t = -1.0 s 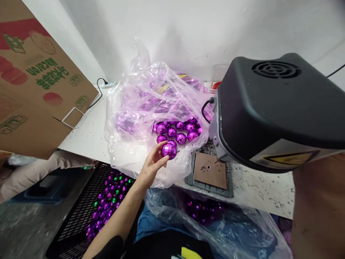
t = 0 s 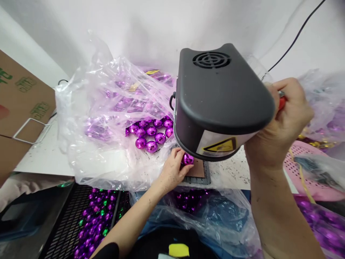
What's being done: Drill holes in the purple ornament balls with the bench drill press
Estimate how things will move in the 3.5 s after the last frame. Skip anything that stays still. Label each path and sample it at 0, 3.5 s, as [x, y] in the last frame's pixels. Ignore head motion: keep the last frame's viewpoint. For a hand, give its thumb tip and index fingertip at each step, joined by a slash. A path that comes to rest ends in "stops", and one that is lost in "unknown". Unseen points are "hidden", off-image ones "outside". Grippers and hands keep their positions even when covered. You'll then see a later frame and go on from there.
purple faceted ornament ball: [151, 146] [173, 158]
left hand: [191, 163]/[190, 152] [169, 155]/[172, 150]

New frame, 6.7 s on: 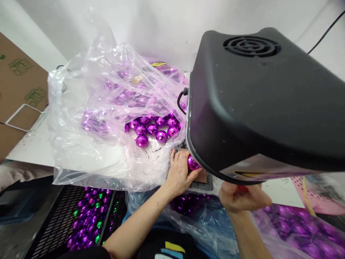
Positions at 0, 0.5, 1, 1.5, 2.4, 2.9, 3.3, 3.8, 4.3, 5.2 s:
purple faceted ornament ball: [194, 163] [191, 164] [178, 217] hidden hidden hidden hidden hidden hidden hidden
purple faceted ornament ball: [162, 136] [162, 136] [160, 137] [169, 149] [192, 161] [192, 162] [193, 162] [193, 162] [192, 164] hidden
purple faceted ornament ball: [142, 141] [142, 141] [142, 141] [142, 141] [142, 141] [142, 141] [142, 141] [142, 141] [142, 141] [181, 159]
drill press feed lever with red grip: hidden outside hidden hidden [336, 109] [332, 178] [275, 200] [263, 199] [323, 174] outside
left hand: [200, 169]/[195, 157] [197, 170]/[192, 157] [164, 145]/[168, 137] [164, 145]/[170, 139] [195, 167]/[193, 154] [197, 169]/[195, 157] [198, 170]/[194, 154] [198, 169]/[195, 155] [194, 171]/[194, 159] [181, 159]/[180, 149]

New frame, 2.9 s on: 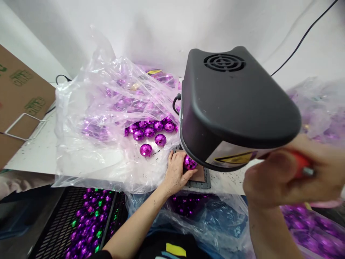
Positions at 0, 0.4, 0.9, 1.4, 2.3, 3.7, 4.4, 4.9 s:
purple faceted ornament ball: [146, 150] [146, 150] [146, 150] [146, 150] [179, 159] [190, 163] [190, 162] [189, 185]
drill press feed lever with red grip: [295, 163] [261, 189] [251, 189] [290, 161] [310, 134] [260, 190] [286, 170] [316, 147]
left hand: [195, 169]/[193, 158] [196, 169]/[192, 155] [195, 169]/[192, 156] [192, 171]/[192, 159] [179, 160]/[178, 151] [197, 169]/[194, 160] [195, 169]/[193, 155] [190, 190]/[188, 168]
right hand: [271, 149]/[258, 146] [236, 176]/[243, 175] [234, 179]/[237, 178] [291, 149]/[266, 143] [300, 118]/[268, 119] [236, 178]/[244, 175] unknown

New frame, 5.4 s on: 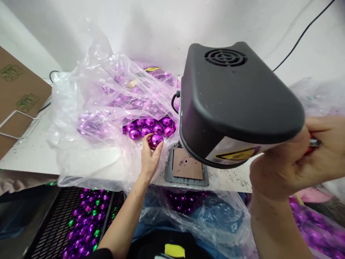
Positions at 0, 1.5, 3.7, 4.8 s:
purple faceted ornament ball: [156, 141] [189, 160] [188, 161] hidden
drill press feed lever with red grip: [310, 146] [309, 126] hidden [295, 103]
left hand: [165, 143]/[157, 134] [195, 166]/[192, 155] [192, 169]/[190, 156] unknown
right hand: [308, 125]/[270, 130] [297, 105]/[269, 116] unknown

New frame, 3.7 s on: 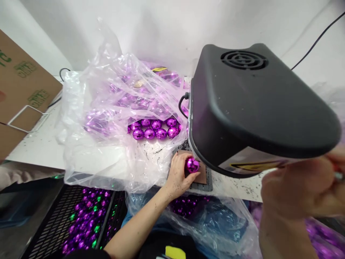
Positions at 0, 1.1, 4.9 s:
purple faceted ornament ball: [172, 132] hidden [192, 214]

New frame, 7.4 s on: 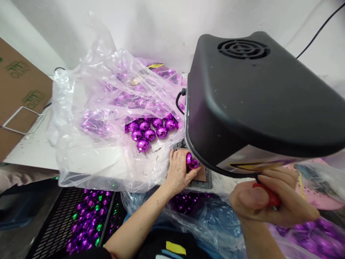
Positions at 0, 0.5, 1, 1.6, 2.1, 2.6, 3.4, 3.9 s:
purple faceted ornament ball: [192, 161] [193, 161] [193, 162] [189, 214] hidden hidden hidden hidden
purple faceted ornament ball: [143, 145] [143, 145] [143, 145] [139, 149] [169, 160] [182, 156] [191, 163] [191, 162]
drill press feed lever with red grip: hidden [259, 193] hidden hidden hidden [326, 107] [328, 102] [307, 185]
left hand: [198, 168]/[194, 154] [199, 169]/[193, 155] [197, 167]/[194, 155] [160, 155]/[155, 143] [163, 151]/[172, 156] [186, 160]/[183, 151] [197, 166]/[196, 159] [198, 168]/[195, 157]

